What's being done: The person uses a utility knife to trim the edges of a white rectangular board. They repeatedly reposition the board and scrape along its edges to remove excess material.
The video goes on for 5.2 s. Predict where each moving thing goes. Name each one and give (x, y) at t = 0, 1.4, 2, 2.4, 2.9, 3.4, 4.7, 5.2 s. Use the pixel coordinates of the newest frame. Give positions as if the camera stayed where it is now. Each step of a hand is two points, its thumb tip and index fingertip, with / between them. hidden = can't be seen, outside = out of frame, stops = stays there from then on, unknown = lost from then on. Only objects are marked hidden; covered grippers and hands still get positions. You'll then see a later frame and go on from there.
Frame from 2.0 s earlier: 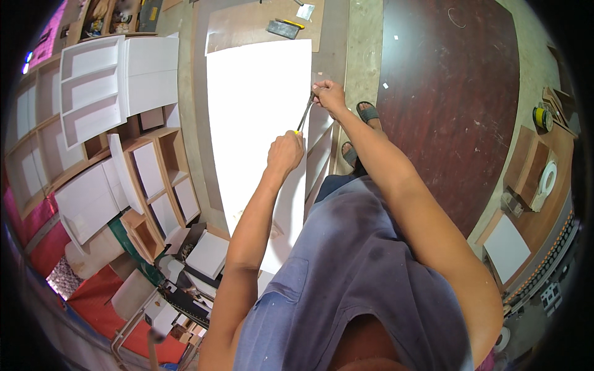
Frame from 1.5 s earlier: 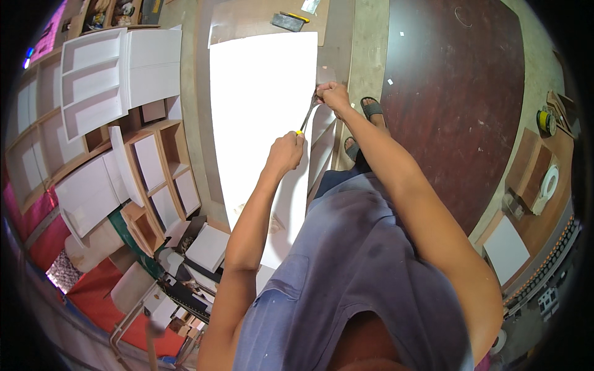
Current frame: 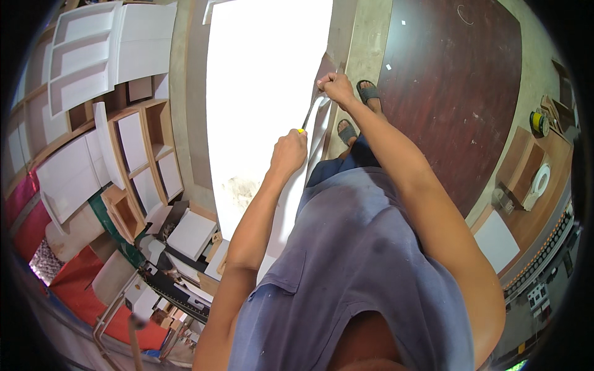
metal file with yellow and black handle: (307, 117) (301, 152) (301, 165) (298, 173) (298, 180) (300, 180) (293, 211) (294, 209)
left hand: (306, 132)/(299, 140) (300, 168)/(293, 174) (300, 179)/(293, 184) (297, 189)/(290, 194) (296, 198)/(290, 201) (297, 200)/(291, 204) (292, 226)/(286, 228) (291, 227)/(286, 229)
right hand: (319, 83)/(321, 86) (315, 115)/(316, 118) (313, 125)/(315, 127) (309, 138)/(312, 139) (309, 147)/(312, 148) (308, 151)/(312, 152) (303, 179)/(305, 179) (304, 179)/(306, 178)

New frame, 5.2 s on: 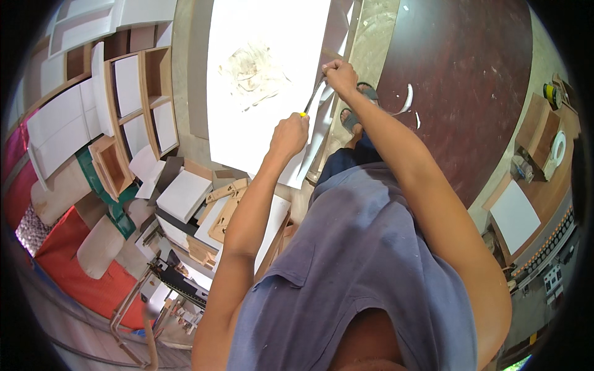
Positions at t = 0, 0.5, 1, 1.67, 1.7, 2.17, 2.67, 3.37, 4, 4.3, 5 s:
metal file with yellow and black handle: (310, 101) (305, 110) (302, 115) (307, 127) (307, 126) (307, 128) (304, 133) (295, 138) (300, 150) (297, 148) (298, 157)
left hand: (307, 117)/(298, 125) (303, 125)/(295, 133) (301, 132)/(292, 139) (304, 143)/(295, 149) (304, 142)/(295, 147) (304, 145)/(295, 150) (300, 154)/(291, 159) (293, 156)/(284, 161) (296, 166)/(288, 170) (294, 168)/(287, 172) (295, 174)/(287, 177)
right hand: (323, 67)/(325, 70) (320, 73)/(322, 75) (319, 80)/(320, 82) (321, 89)/(323, 91) (321, 90)/(323, 91) (320, 94)/(322, 96) (320, 101)/(322, 102) (313, 104)/(315, 106) (316, 116)/(317, 117) (316, 116)/(318, 118) (314, 124)/(315, 125)

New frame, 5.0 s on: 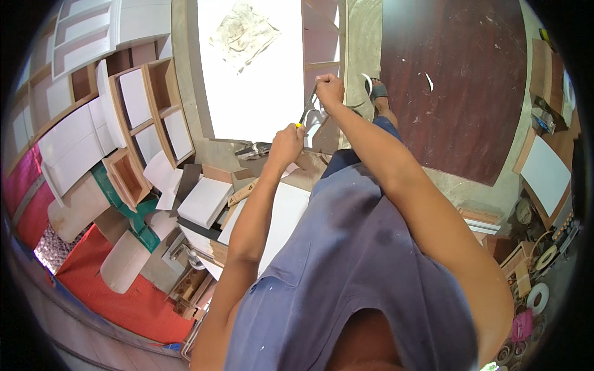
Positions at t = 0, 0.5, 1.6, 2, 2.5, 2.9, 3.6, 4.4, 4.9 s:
metal file with yellow and black handle: (305, 112) (302, 118) (305, 129) (309, 123) (334, 58) (334, 52) outside outside outside
left hand: (303, 127)/(296, 135) (302, 135)/(294, 143) (304, 141)/(295, 149) (305, 139)/(296, 148) (338, 80)/(331, 89) (340, 61)/(334, 69) outside outside outside
right hand: (316, 77)/(318, 80) (317, 85)/(319, 88) (318, 98)/(319, 100) (316, 98)/(319, 102) (424, 59)/(418, 63) (481, 73)/(481, 77) unknown

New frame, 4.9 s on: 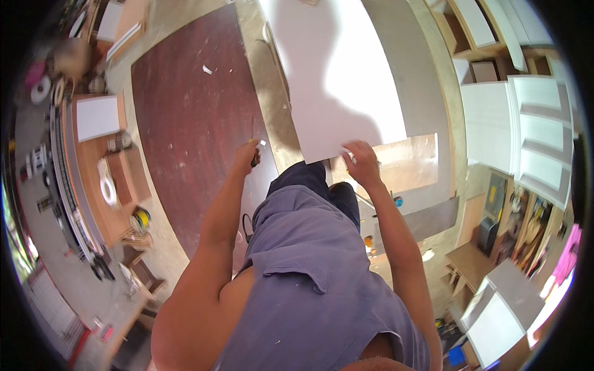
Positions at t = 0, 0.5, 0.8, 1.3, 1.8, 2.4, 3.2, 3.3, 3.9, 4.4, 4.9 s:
metal file with yellow and black handle: (253, 143) (282, 104) (282, 108) (288, 109) (298, 84) (293, 80) (300, 84) (296, 88) (293, 82) (303, 90) (296, 92)
left hand: (258, 140)/(258, 144) (296, 112)/(294, 109) (298, 118)/(294, 114) (298, 114)/(293, 117) (302, 93)/(297, 88) (301, 90)/(299, 85) (305, 93)/(299, 89) (306, 96)/(301, 92) (302, 89)/(297, 85) (307, 97)/(302, 92) (303, 101)/(300, 96)
right hand: (346, 155)/(347, 149) (325, 131)/(312, 107) (329, 132)/(312, 109) (329, 106)/(315, 95) (291, 60)/(287, 61) (277, 70)/(292, 63) (280, 78)/(293, 69) (281, 79)/(292, 72) (277, 76)/(290, 67) (287, 83)/(297, 73) (283, 83)/(295, 74)

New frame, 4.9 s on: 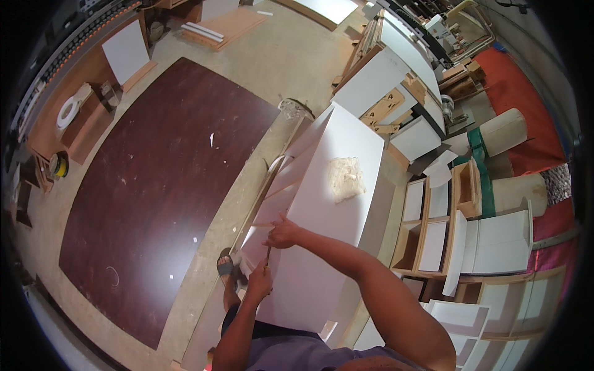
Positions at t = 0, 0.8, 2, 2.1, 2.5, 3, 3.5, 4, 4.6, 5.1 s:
metal file with yellow and black handle: (267, 258) (270, 262) (261, 275) (263, 273) (262, 279) (264, 283) (259, 290) (260, 290) (254, 283) (225, 284)
left hand: (268, 271)/(267, 263) (272, 277)/(270, 267) (266, 289)/(263, 279) (266, 289)/(264, 279) (265, 294)/(262, 284) (265, 297)/(263, 288) (259, 304)/(256, 294) (261, 307)/(258, 298) (255, 292)/(252, 285) (237, 284)/(230, 288)
right hand: (264, 245)/(275, 240) (263, 247)/(274, 241) (256, 261)/(265, 254) (256, 260)/(266, 253) (258, 260)/(260, 256) (254, 271)/(251, 265) (260, 272)/(262, 266) (253, 272)/(260, 266) (247, 272)/(251, 264) outside

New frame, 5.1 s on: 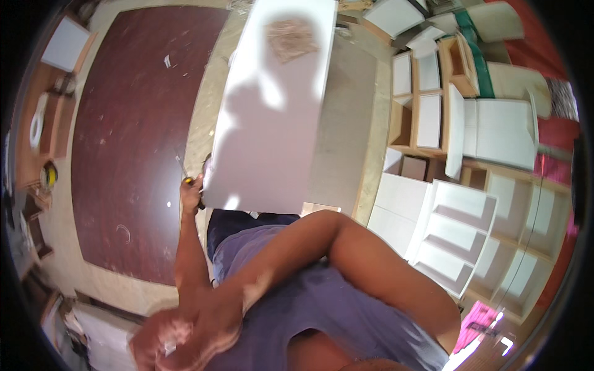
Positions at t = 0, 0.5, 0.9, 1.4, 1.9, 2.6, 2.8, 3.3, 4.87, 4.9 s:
metal file with yellow and black handle: (188, 180) (185, 169) (154, 210) (168, 252) (192, 188) (268, 179) (277, 178) (344, 44) (323, 25) (324, 26)
left hand: (200, 176)/(195, 183) (203, 168)/(196, 169) (164, 193)/(165, 196) (177, 247)/(177, 249) (207, 183)/(204, 189) (277, 178)/(271, 188) (288, 177)/(282, 185) (352, 56)/(344, 52) (334, 18)/(327, 23) (334, 19)/(327, 24)

